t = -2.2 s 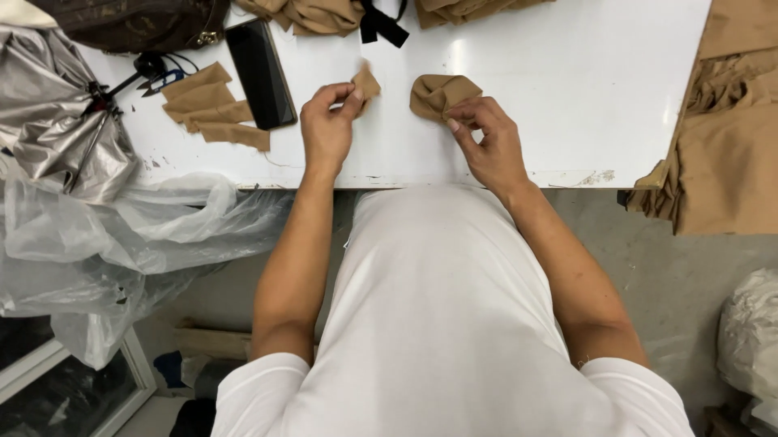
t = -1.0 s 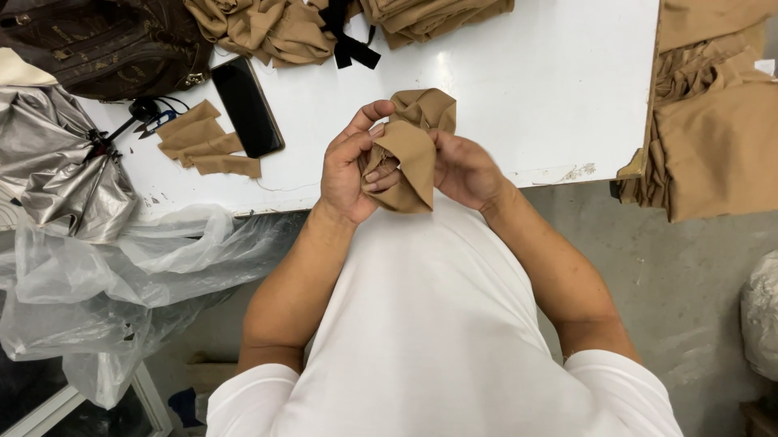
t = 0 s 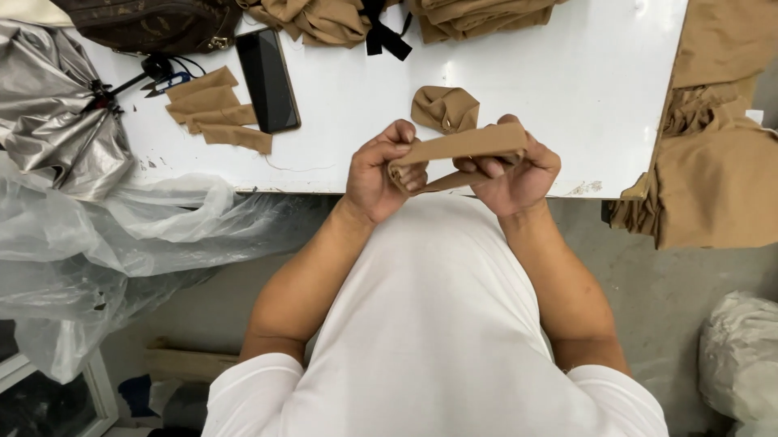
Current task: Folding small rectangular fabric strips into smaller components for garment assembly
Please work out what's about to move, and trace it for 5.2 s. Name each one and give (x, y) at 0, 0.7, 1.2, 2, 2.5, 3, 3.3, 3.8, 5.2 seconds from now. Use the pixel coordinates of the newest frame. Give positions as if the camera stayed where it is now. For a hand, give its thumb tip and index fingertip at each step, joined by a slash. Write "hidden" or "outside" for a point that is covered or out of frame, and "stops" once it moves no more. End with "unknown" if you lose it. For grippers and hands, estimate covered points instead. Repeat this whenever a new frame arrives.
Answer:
tan fabric band: (459, 148) (382, 177) (343, 173) (240, 140) (237, 151) (218, 153) stops
tan fabric band: (445, 108) (445, 108) (445, 108) (445, 108) (445, 108) (438, 107) (441, 114) (397, 159) (395, 153)
left hand: (400, 148)/(405, 135) (337, 150)/(342, 137) (304, 175)/(302, 155) (192, 147)/(194, 124) (216, 141)/(209, 128) (378, 127)/(381, 123) (413, 125)/(411, 126) (385, 125)/(388, 125) (332, 140)/(331, 122)
right hand: (523, 139)/(517, 150) (422, 195)/(417, 177) (365, 177)/(367, 168) (255, 147)/(235, 126) (418, 116)/(422, 99) (459, 135)/(460, 103) (453, 142)/(451, 137) (423, 148)/(418, 145) (438, 168)/(429, 133)

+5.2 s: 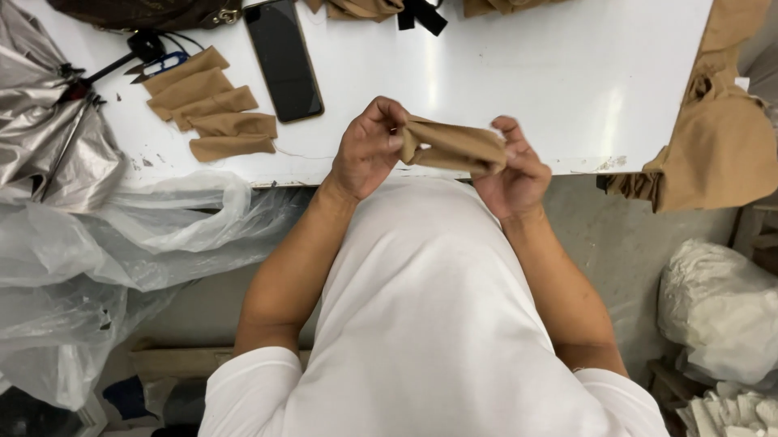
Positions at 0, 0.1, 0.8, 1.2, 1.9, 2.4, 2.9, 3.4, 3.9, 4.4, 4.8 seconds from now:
tan fabric band: (453, 146) (465, 147) (453, 150) (435, 164) (449, 185) (475, 167) (502, 162) (495, 158) (514, 137) (507, 146) (498, 145)
left hand: (402, 139)/(400, 119) (418, 155)/(410, 135) (418, 139)/(408, 118) (400, 122)/(406, 113) (418, 159)/(419, 156) (423, 153)/(428, 152) (481, 196)/(480, 192) (484, 158)/(488, 152) (467, 138)/(478, 138) (470, 144)/(474, 119) (456, 143)/(452, 120)
right hand: (506, 162)/(496, 125) (519, 155)/(516, 121) (506, 152)/(500, 136) (466, 190)/(457, 166) (480, 210)/(467, 198) (525, 182)/(523, 157) (537, 159)/(527, 110) (518, 119)/(502, 119) (559, 121)/(546, 136) (548, 135)/(538, 143) (551, 127)/(545, 132)

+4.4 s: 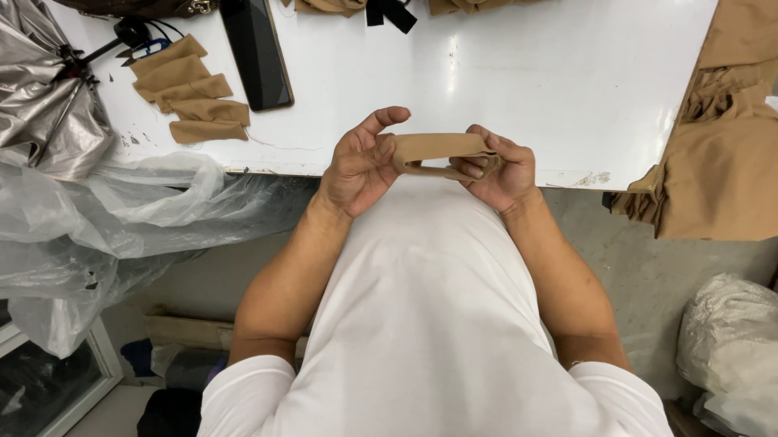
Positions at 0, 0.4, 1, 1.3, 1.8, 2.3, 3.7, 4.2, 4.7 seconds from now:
tan fabric band: (444, 148) (435, 145) (385, 136) (337, 88) (302, 49) stops
left hand: (394, 142)/(404, 117) (387, 140)/(390, 117) (357, 140)/(347, 149) (320, 103)/(307, 101) (275, 77)/(270, 70) (294, 94)/(289, 86) (159, 134)/(157, 132) (171, 138)/(157, 131) (212, 170)/(195, 148)
right hand: (493, 140)/(484, 147) (495, 132)/(491, 137) (429, 134)/(442, 138) (380, 81)/(381, 65) (368, 53)/(368, 35) (418, 101)/(420, 95) (213, 132)/(222, 118) (222, 135)/(230, 122) (264, 153)/(260, 113)

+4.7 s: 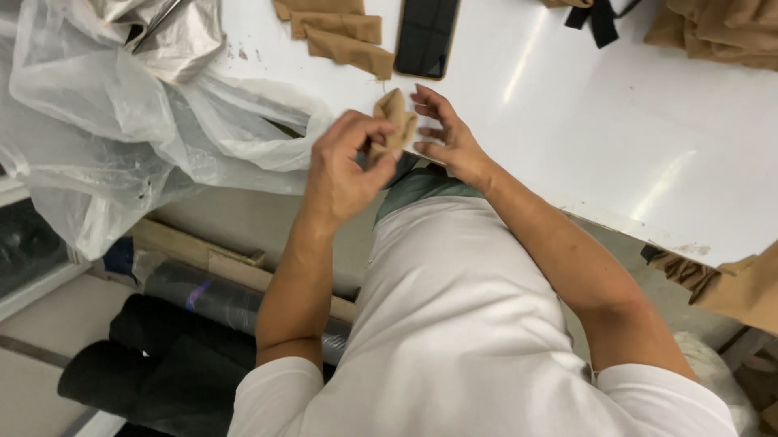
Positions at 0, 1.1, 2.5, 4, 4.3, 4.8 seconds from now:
tan fabric band: (391, 121) (494, 129) (478, 133) (335, 76) stops
tan fabric band: hidden hidden hidden hidden outside (653, 179)
left hand: (396, 153)/(394, 127) (459, 127)/(453, 94) (449, 117)/(445, 109) outside outside (628, 138)/(623, 151)
right hand: (418, 136)/(421, 88) (529, 157)/(538, 158) (512, 142)/(525, 139) (641, 233)/(641, 230) (657, 236)/(657, 233) (689, 215)/(678, 185)

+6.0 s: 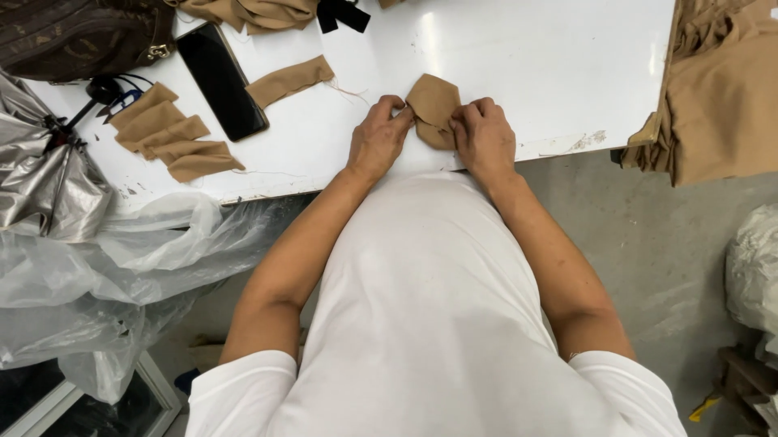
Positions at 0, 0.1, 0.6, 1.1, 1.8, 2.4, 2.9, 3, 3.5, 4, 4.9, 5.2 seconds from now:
tan fabric band: (434, 110) (437, 113) (459, 136) (453, 151) (451, 158) (472, 151) (456, 156) (435, 151) (422, 142) (413, 152) (288, 158) (268, 128)
left hand: (411, 122)/(413, 117) (411, 118)/(413, 116) (420, 140)/(417, 139) (448, 156)/(434, 133) (414, 138)/(423, 142) (433, 163)/(443, 154) (398, 167)/(411, 131) (387, 158)/(398, 124) (388, 159)/(392, 137) (383, 157)/(384, 146) (274, 174)/(275, 171) (262, 147)/(254, 150)
right hand: (453, 124)/(459, 118) (457, 120)/(464, 120) (494, 114)/(481, 118) (447, 148)/(447, 137) (490, 144)/(484, 155) (530, 127)/(513, 153) (519, 132)/(514, 153) (476, 140)/(483, 155) (452, 145)/(456, 135) (444, 153)/(452, 144) (333, 128)/(335, 120) (317, 104)/(321, 94)

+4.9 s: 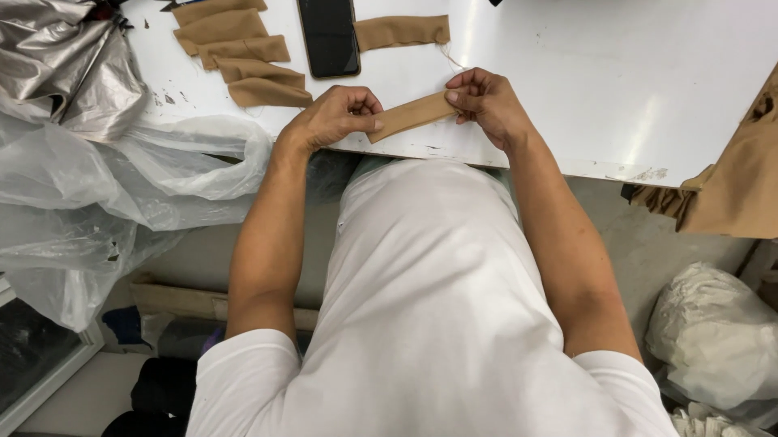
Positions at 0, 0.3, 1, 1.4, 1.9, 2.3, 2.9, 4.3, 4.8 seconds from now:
tan fabric band: (412, 115) (402, 77) (407, 31) (372, 81) (261, 94) stops
left hand: (380, 126)/(379, 124) (372, 94)/(363, 95) (362, 42)/(360, 27) (338, 88)/(329, 77) (230, 96)/(218, 90) (284, 79)/(270, 80) (292, 34)/(279, 35) (500, 119)/(509, 90) (482, 145)/(496, 113)
right hand: (447, 96)/(451, 89) (443, 66)/(448, 57) (447, 29)/(455, 15) (408, 90)/(415, 68) (345, 103)/(332, 70) (495, 113)/(498, 105) (503, 113)/(506, 107) (579, 134)/(565, 133) (569, 146)/(562, 133)

